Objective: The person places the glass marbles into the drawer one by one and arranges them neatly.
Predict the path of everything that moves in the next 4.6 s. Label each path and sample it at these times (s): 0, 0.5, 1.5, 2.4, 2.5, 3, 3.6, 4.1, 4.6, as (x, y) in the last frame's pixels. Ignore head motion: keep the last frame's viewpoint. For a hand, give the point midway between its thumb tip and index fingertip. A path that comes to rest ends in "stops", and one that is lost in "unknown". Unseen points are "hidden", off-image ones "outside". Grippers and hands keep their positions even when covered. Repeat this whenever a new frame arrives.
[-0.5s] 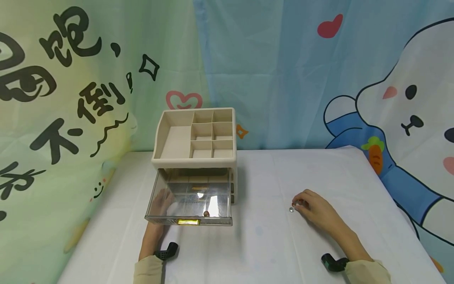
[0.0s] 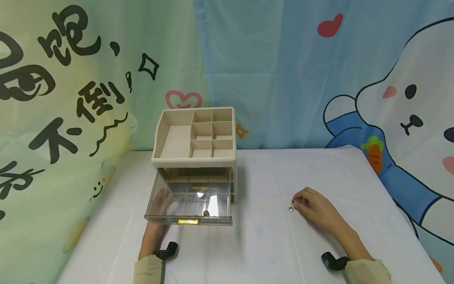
amber glass marble: (293, 203) (291, 199) (278, 194) (264, 182) (262, 181) (257, 177) (251, 173) (241, 170) (226, 170)
right hand: (298, 201) (296, 200) (283, 195) (269, 183) (268, 182) (262, 179) (257, 174) (246, 173) (232, 174)

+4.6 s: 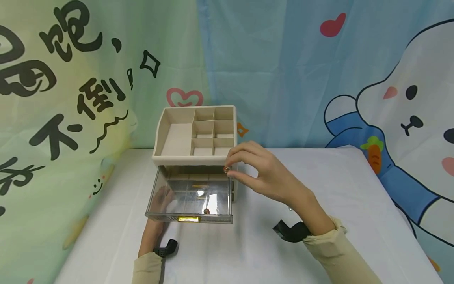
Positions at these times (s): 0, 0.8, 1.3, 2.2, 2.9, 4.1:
amber glass marble: (227, 169) (212, 182) (207, 194) (202, 202) (204, 207) (207, 211)
brown glass marble: (206, 211) (206, 211) (206, 211) (206, 211) (213, 211) (218, 211)
right hand: (233, 173) (219, 184) (214, 195) (209, 203) stops

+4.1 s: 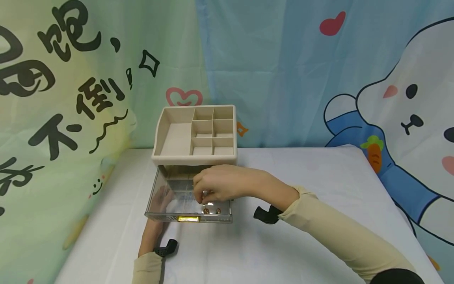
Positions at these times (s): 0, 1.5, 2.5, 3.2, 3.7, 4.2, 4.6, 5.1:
right hand: (208, 203) (273, 172) (301, 189) (296, 199) (295, 203) (293, 205) (293, 206) (287, 204)

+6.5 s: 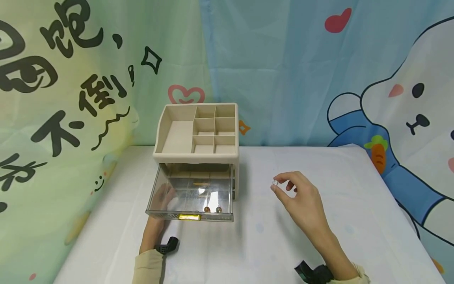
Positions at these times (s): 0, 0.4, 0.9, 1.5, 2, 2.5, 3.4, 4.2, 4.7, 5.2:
clear glass marble: (275, 183) (270, 178) (258, 176) (239, 180) (234, 177) (223, 176) (203, 191) (200, 201) stops
right hand: (278, 183) (273, 178) (261, 177) (243, 181) (238, 178) (226, 179) (208, 194) (206, 203) stops

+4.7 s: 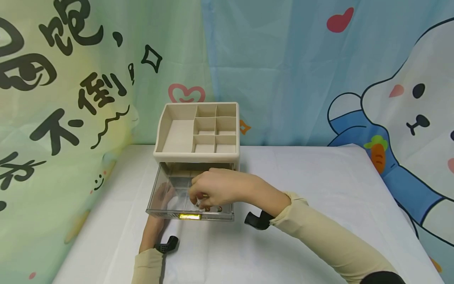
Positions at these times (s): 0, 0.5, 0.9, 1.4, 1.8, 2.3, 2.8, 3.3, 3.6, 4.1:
right hand: (205, 206) (206, 203) (209, 204) (207, 200) (201, 197) (199, 195) (199, 200) (201, 216) (202, 226) (202, 235)

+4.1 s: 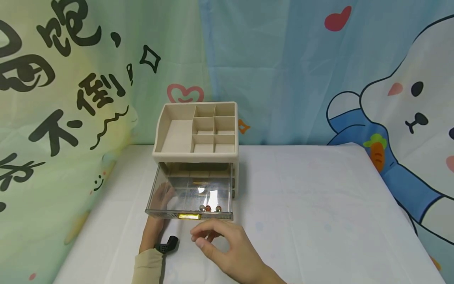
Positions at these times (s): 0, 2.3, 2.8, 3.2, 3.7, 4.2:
clear drawer with gold handle: (192, 192) (193, 185) (195, 179) (195, 175) (196, 171) (197, 168)
right hand: (201, 234) (197, 205) (199, 194) (201, 186) (202, 178) (203, 173)

